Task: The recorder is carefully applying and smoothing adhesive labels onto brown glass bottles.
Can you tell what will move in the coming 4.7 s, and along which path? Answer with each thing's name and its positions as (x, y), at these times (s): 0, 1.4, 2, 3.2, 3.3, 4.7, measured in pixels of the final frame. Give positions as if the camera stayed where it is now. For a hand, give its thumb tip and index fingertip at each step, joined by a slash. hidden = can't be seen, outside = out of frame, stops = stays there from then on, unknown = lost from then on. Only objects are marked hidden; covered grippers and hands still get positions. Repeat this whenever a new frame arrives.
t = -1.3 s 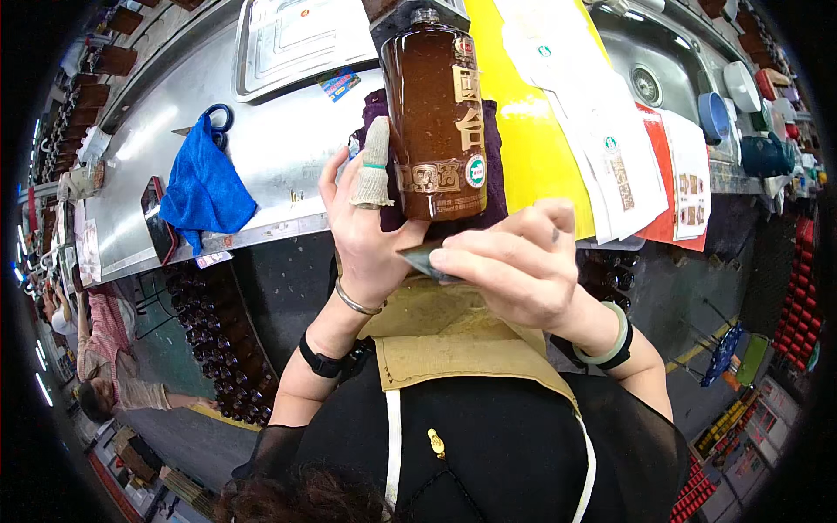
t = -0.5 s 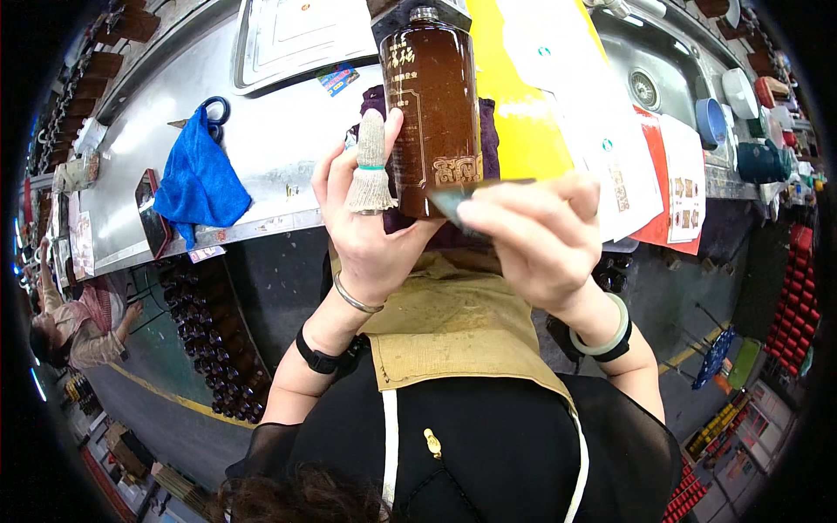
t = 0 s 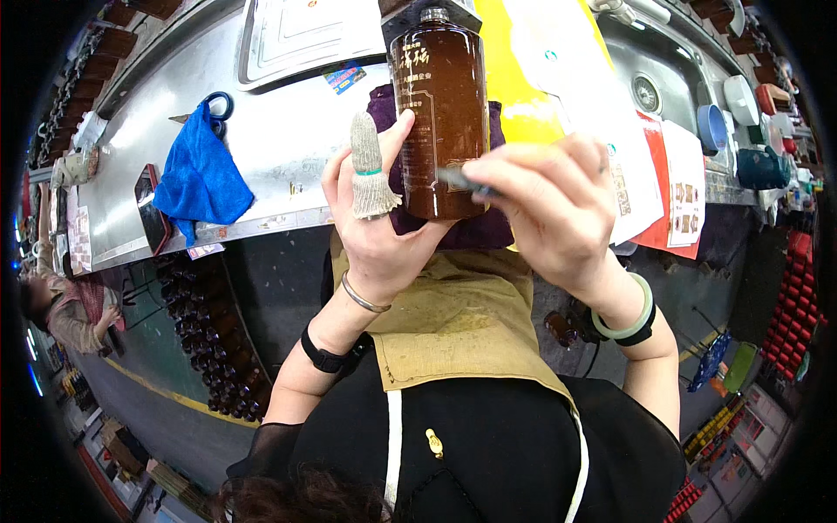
dark green squeegee card: (467, 183) (451, 42) (528, 216) (537, 185) (535, 183) (596, 69)
left hand: (449, 198)/(409, 127) (413, 210)/(388, 128) (407, 210)/(423, 195) (423, 205)/(463, 177) (422, 205)/(459, 174) (435, 120)/(389, 69)
right hand: (501, 194)/(477, 169) (463, 44)/(466, 15) (533, 202)/(539, 188) (545, 181)/(557, 153) (542, 181)/(555, 152) (607, 64)/(608, 39)

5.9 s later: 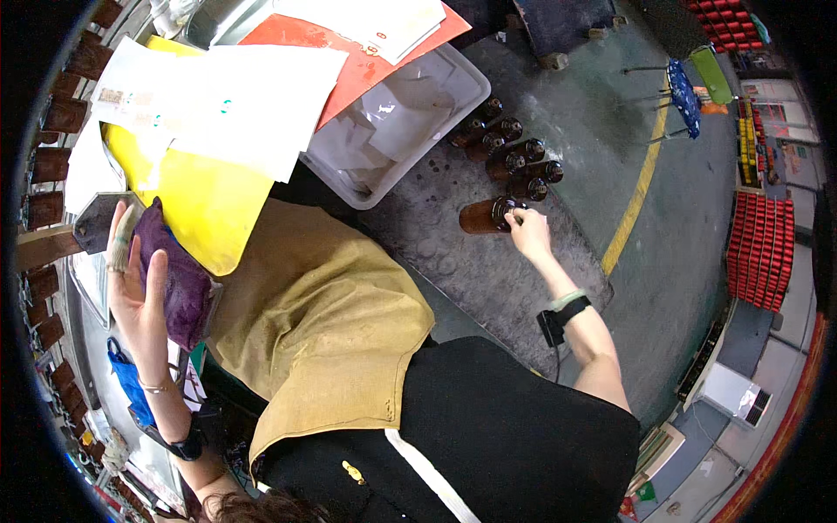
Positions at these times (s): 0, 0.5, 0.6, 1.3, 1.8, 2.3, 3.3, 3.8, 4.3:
brown glass bottle with large gold characters: (487, 217) (485, 183) (487, 186) hidden hidden hidden hidden hidden hidden
dark green squeegee card: hidden hidden hidden hidden hidden hidden (161, 248) (186, 256) (168, 189)
brown glass bottle: hidden hidden hidden hidden (41, 183) hidden (133, 257) (130, 270) (132, 265)
left hand: (152, 253)/(123, 212) (139, 373)/(123, 358) (135, 364)/(117, 351) unknown
right hand: (507, 213)/(511, 211) (489, 186)/(493, 189) (490, 190)/(493, 192) (422, 32)/(423, 24) (295, 9)/(287, 1) (196, 97)/(180, 91) (179, 292)/(121, 226) (195, 276)/(141, 228) (164, 218)/(145, 211)

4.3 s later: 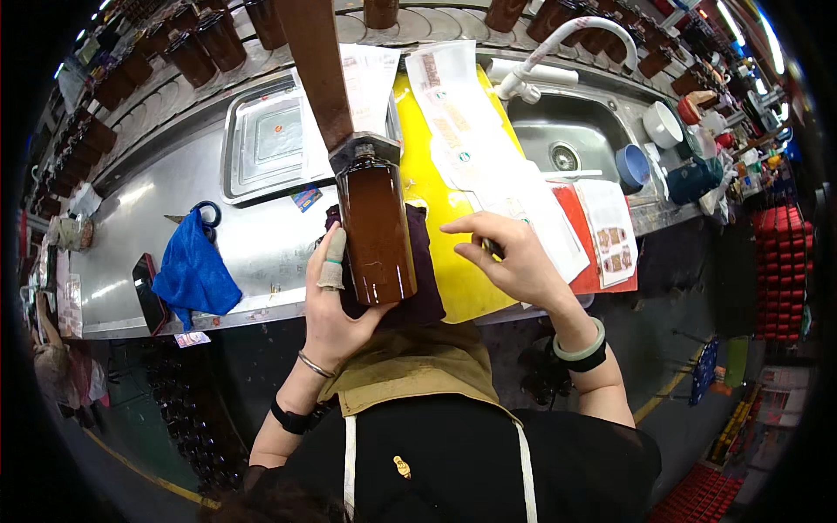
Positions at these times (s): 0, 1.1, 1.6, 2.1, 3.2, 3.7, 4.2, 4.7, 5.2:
dark green squeegee card: (490, 246) hidden hidden hidden (426, 171) (422, 168) stops
left hand: (386, 297)/(348, 230) (389, 295)/(369, 243) (385, 296)/(368, 244) (383, 290)/(341, 226) (395, 266)/(350, 211) (392, 267)/(346, 211) stops
right hand: (460, 250)/(447, 226) (370, 117)/(378, 102) (369, 115)/(370, 99) (380, 91)/(382, 89) (377, 176)/(392, 161) (367, 180)/(391, 155) (364, 183)/(391, 156) (368, 174)/(387, 161) (364, 176)/(389, 161)

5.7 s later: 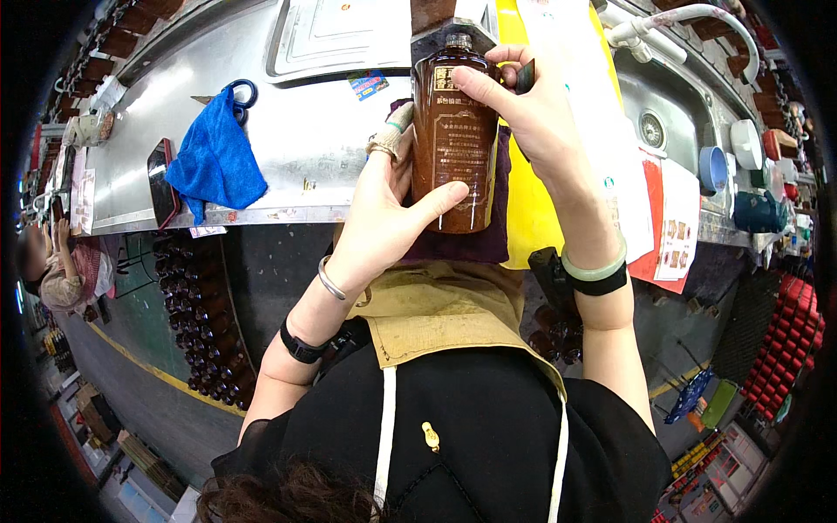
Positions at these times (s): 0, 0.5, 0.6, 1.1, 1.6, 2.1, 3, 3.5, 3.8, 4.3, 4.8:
dark green squeegee card: (524, 78) (526, 82) (526, 80) (527, 83) (529, 81) (528, 83) (527, 84) (527, 83) (528, 84) (506, 54) (466, 222)
left hand: (465, 187)/(415, 111) (426, 158)/(396, 113) (416, 160)/(389, 113) (471, 202)/(413, 124) (460, 205)/(403, 127) (465, 202)/(407, 123) (462, 201)/(411, 128) (462, 201)/(410, 127) (464, 201)/(410, 126) (465, 205)/(410, 130) (345, 155)/(390, 118)
right hand: (454, 77)/(486, 60) (455, 72)/(485, 60) (459, 73)/(484, 59) (459, 81)/(487, 59) (468, 68)/(483, 61) (468, 79)/(484, 58) (461, 83)/(486, 62) (462, 81)/(486, 62) (463, 79)/(487, 63) (526, 65)/(506, 27) (491, 254)/(465, 249)

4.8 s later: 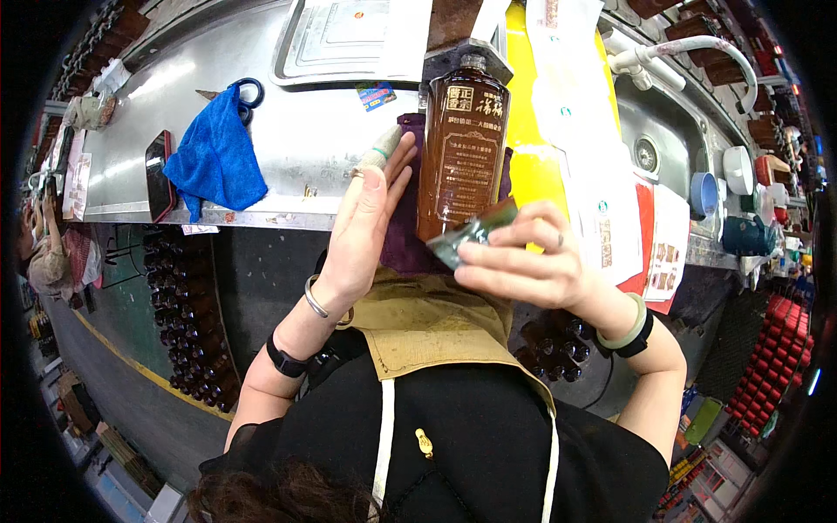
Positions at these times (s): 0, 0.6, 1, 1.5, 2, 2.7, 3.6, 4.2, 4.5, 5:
dark green squeegee card: (468, 238) (501, 153) (415, 160) (503, 69) (430, 280) (445, 194) (430, 253) (510, 62) (530, 64) (479, 94)
gold text decal label: (469, 153) (467, 153) (456, 197) (456, 197) (453, 154) (492, 125) (462, 150) (452, 143) stops
left hand: (355, 164)/(398, 131) (432, 271)/(425, 164) (342, 250)/(351, 129) (414, 270)/(389, 139) (428, 229)/(411, 153) (451, 233)/(405, 151) (427, 228)/(420, 156) (415, 223)/(413, 160) stops
right hand: (489, 270)/(466, 265) (504, 150)/(516, 126) (432, 161)/(438, 146) (519, 77)/(516, 62) (463, 230)/(455, 219) (456, 196)/(456, 169) (466, 220)/(457, 209) (497, 91)/(500, 68) (524, 72)/(529, 49) (487, 115)/(480, 99)

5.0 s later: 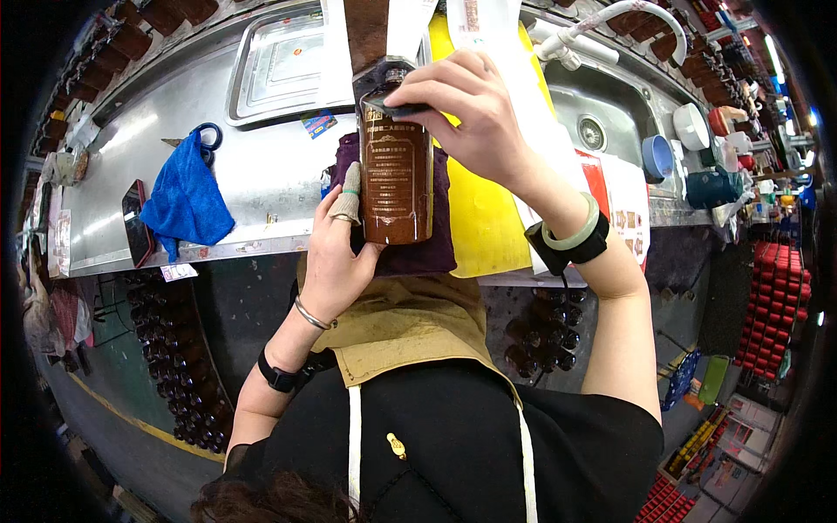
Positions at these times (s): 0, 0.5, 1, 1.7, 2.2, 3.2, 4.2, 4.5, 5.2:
dark green squeegee card: (395, 105) (391, 169) (371, 181) (382, 251) (575, 43) (433, 65) (370, 239) (366, 215) (502, 198)
gold text decal label: (390, 158) (390, 154) (412, 121) (398, 153) (395, 156) (404, 154) (406, 150) (409, 148) (388, 156)
left hand: (367, 238)/(352, 173) (369, 237)/(353, 172) (397, 236)/(344, 175) (367, 236)/(339, 166) (407, 206)/(391, 121) (392, 227)/(360, 149) (391, 234)/(356, 173) (391, 236)/(347, 173) (393, 233)/(362, 166)
right hand: (407, 121)/(395, 108) (425, 188)/(412, 186) (393, 175)/(384, 161) (404, 196)/(390, 180) outside (458, 77)/(443, 60) (394, 204)/(375, 197) (407, 204)/(388, 195) (495, 200)/(502, 167)

